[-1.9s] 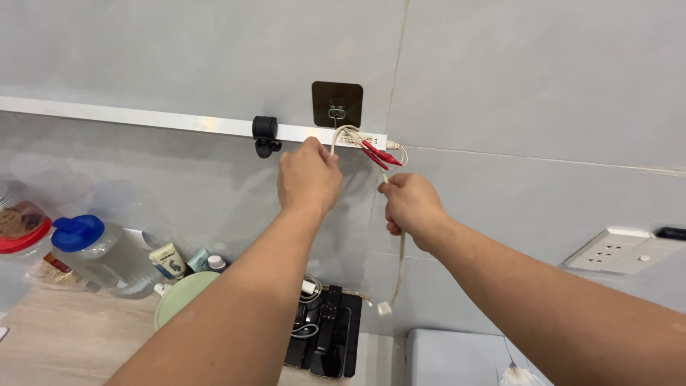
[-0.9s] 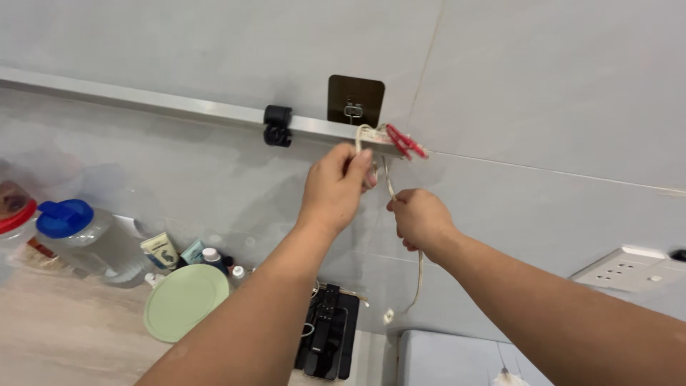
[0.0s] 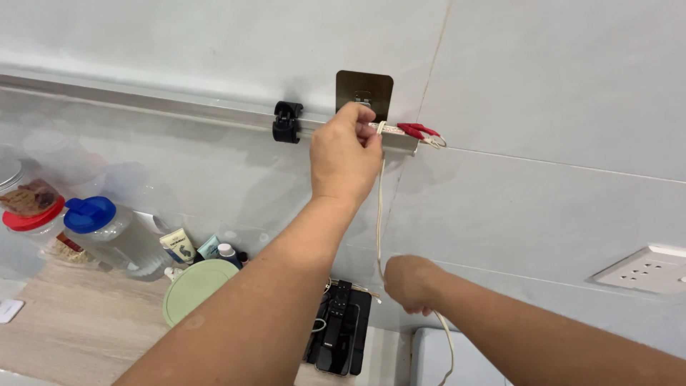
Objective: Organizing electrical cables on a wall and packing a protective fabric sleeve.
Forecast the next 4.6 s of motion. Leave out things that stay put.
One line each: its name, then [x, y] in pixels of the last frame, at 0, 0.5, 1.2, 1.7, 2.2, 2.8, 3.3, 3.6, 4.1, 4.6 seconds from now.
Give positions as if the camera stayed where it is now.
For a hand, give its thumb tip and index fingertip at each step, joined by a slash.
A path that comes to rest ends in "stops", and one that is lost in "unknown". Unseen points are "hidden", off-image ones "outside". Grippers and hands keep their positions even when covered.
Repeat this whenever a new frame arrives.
white power cord with plug: [382, 177] [386, 170] [398, 132] [411, 138] [398, 162] [384, 149] [379, 154] [375, 147] [394, 116] [375, 133]
left hand: [376, 135]/[373, 127] [371, 147]/[378, 132] [373, 147]/[375, 139] [371, 144]/[363, 143] [380, 136]/[369, 138] [360, 132]/[350, 116] [370, 148]/[365, 141] [358, 164]/[375, 146] [366, 122]/[354, 123] [367, 123]/[350, 129]
right hand: [402, 298]/[411, 305] [411, 217]/[416, 220] [414, 113]/[420, 118] [425, 126]/[424, 138] [391, 164]/[388, 169] [386, 169]/[377, 169] [375, 212]/[374, 186] [383, 176]/[382, 175] [410, 109]/[415, 105] [421, 129]/[406, 142]

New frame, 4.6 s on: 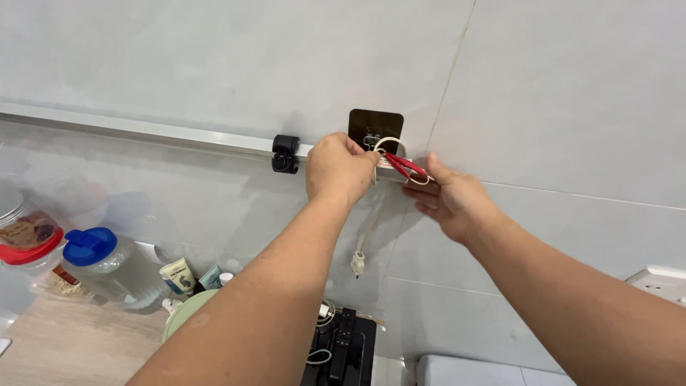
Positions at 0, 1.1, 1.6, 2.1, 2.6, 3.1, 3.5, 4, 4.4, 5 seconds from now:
white power cord with plug: [384, 166] [394, 159] [384, 160] [386, 167] [394, 182] stops
left hand: [377, 157]/[360, 163] [384, 161]/[329, 155] [374, 156]/[370, 158] [380, 160]/[384, 160] [383, 157]/[397, 172] [383, 156]/[399, 162] [385, 155]/[397, 165] [384, 156]/[400, 165] [386, 156]/[401, 163] [383, 156]/[394, 161]
right hand: [427, 162]/[412, 173] [418, 150]/[424, 154] [405, 126]/[406, 125] [408, 149]/[400, 168] [416, 150]/[400, 167] [405, 211]/[395, 180] [433, 175]/[448, 151] [417, 173]/[427, 154] [414, 171]/[422, 149] [410, 187]/[405, 157]

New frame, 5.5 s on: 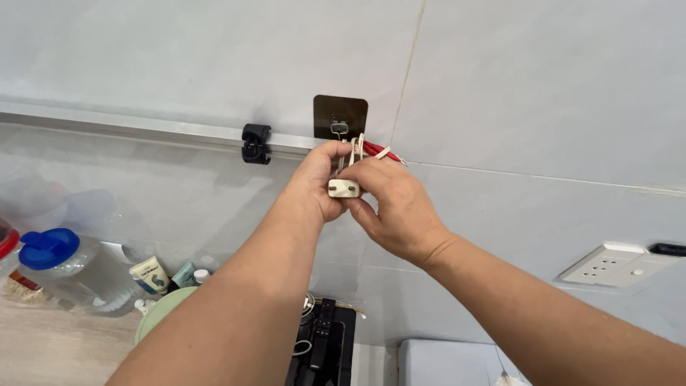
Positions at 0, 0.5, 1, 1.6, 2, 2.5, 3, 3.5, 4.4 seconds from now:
left hand: [348, 144]/[358, 147] [352, 139]/[364, 146] [349, 149]/[359, 149] [348, 153]/[364, 151] [351, 151]/[366, 154] [351, 151]/[364, 155] [353, 150]/[368, 156] [350, 143]/[363, 151] [269, 142]/[284, 165]
right hand: [351, 200]/[344, 183] [350, 200]/[349, 182] [379, 124]/[397, 110] [398, 112]/[407, 97] [406, 142]/[422, 149] [414, 160]/[431, 113] [406, 139]/[411, 123] [384, 174]/[383, 170] [373, 214]/[369, 216]

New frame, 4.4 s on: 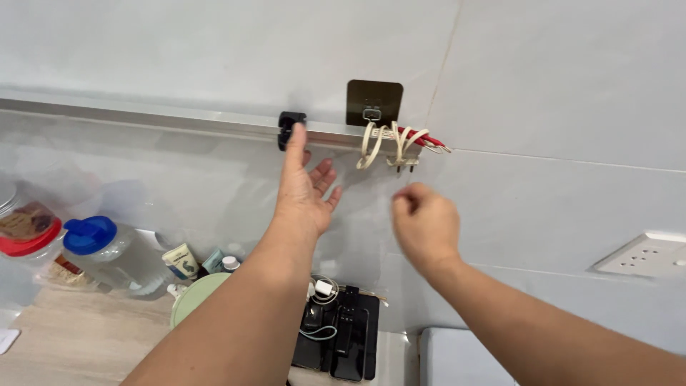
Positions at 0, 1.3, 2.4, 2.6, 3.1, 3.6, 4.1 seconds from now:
left hand: [300, 129]/[312, 153] [237, 123]/[252, 134] [275, 215]/[282, 214] [280, 247]/[284, 244] [210, 329]/[217, 321] outside outside/[242, 379]
right hand: [404, 201]/[400, 204] [295, 154]/[284, 128] [338, 234]/[322, 230] [363, 265]/[349, 262] [308, 325]/[309, 324] outside outside

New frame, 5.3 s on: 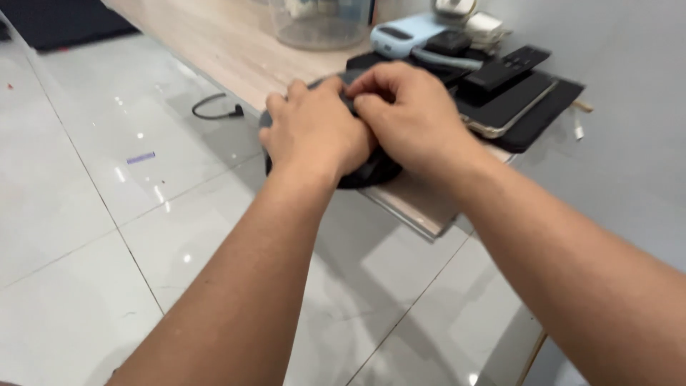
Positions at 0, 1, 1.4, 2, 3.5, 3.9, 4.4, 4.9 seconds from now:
gray and yellow cloth: [338, 131] [199, 30] [268, 99] [308, 178] [222, 95] [224, 96] [223, 100] [263, 169]
left hand: [361, 120]/[343, 92] [221, 65]/[183, 31] [312, 122]/[272, 79] [273, 106]/[278, 97] [194, 82]/[209, 63] [193, 84]/[204, 64] [209, 84]/[226, 77] [291, 113]/[277, 115]
right hand: [363, 104]/[355, 96] [315, 112]/[312, 106] [380, 85]/[363, 81] [306, 191]/[297, 109] [259, 140]/[260, 82] [259, 140]/[259, 82] [259, 139]/[263, 83] [317, 151]/[324, 111]

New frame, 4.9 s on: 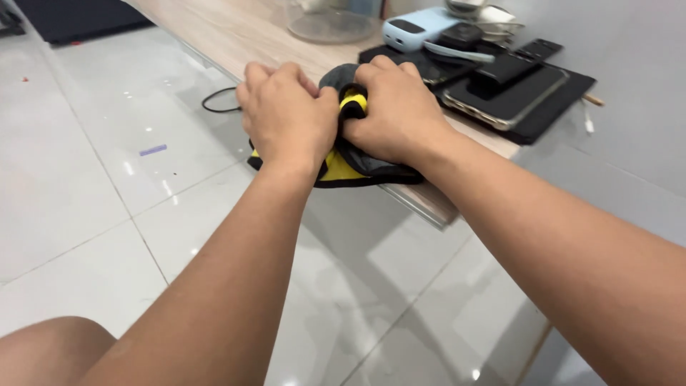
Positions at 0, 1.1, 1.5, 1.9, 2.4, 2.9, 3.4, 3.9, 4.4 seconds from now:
gray and yellow cloth: [336, 127] [412, 157] [366, 127] [330, 106] [357, 121] [356, 130] [411, 171] [413, 164] [405, 156]
left hand: [323, 95]/[310, 96] [501, 134]/[440, 106] [392, 113]/[373, 74] [368, 87]/[347, 74] [398, 126]/[362, 93] [404, 135]/[367, 104] [473, 191]/[435, 150] [455, 178]/[431, 138] [442, 168]/[412, 133]
right hand: [348, 130]/[353, 93] [475, 128]/[470, 112] [435, 137]/[428, 84] [424, 145]/[415, 132] [432, 132]/[429, 138] [426, 128]/[425, 134] [455, 122]/[455, 138] [448, 132]/[452, 147] [444, 120]/[450, 140]

